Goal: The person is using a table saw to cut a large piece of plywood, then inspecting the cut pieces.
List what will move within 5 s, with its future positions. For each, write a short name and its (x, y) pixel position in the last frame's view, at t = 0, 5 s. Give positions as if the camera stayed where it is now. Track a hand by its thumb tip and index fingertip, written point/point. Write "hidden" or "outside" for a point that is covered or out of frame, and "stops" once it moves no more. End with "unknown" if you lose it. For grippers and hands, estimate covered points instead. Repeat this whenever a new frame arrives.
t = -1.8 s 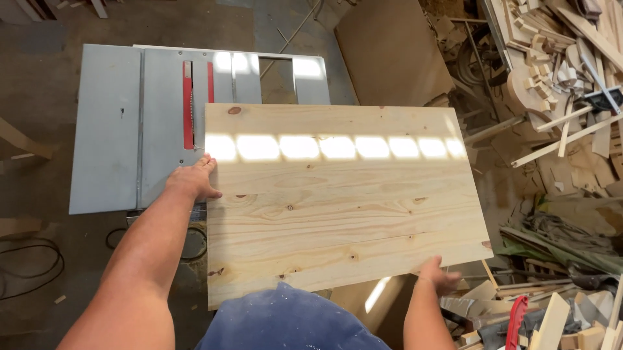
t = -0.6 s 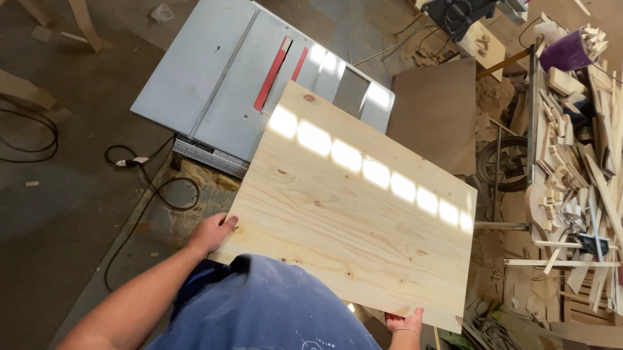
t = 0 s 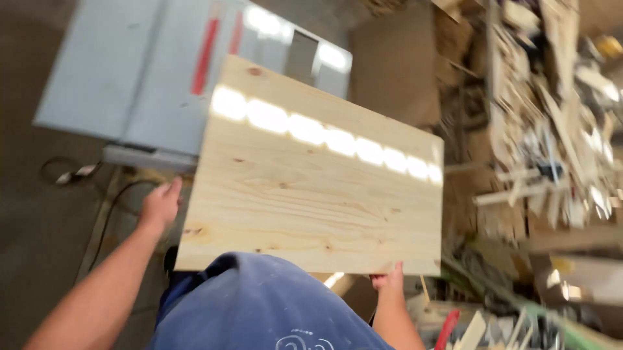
large pine plywood sheet: (313, 185) outside
right hand: (401, 259)/(385, 256) outside

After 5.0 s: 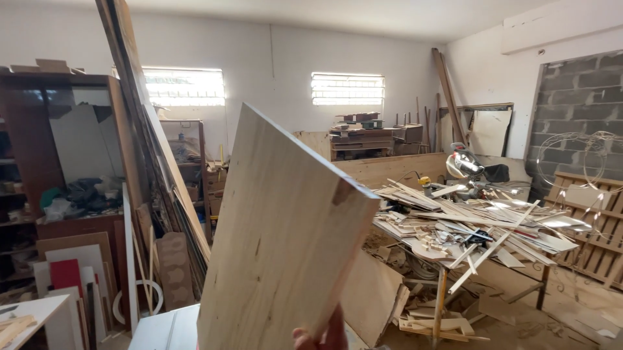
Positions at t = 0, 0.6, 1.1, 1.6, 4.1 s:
large pine plywood sheet: (277, 243) (306, 253) (343, 296) (341, 342) outside
right hand: (305, 331)/(328, 290) (365, 300)/(386, 269) (421, 297)/(431, 279) (460, 336)/(467, 349) outside

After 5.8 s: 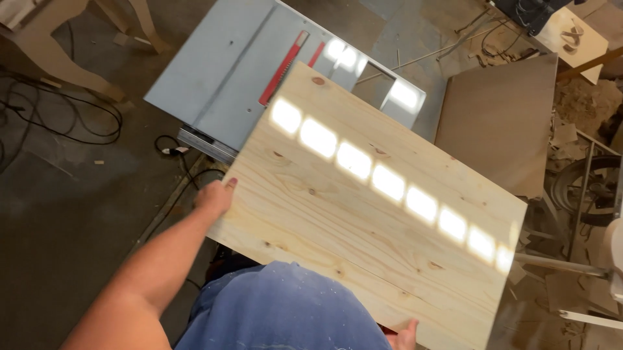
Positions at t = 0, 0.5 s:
left hand: (235, 178)/(223, 193) (213, 173)/(215, 186)
right hand: (411, 314)/(380, 308) (396, 315)/(381, 323)

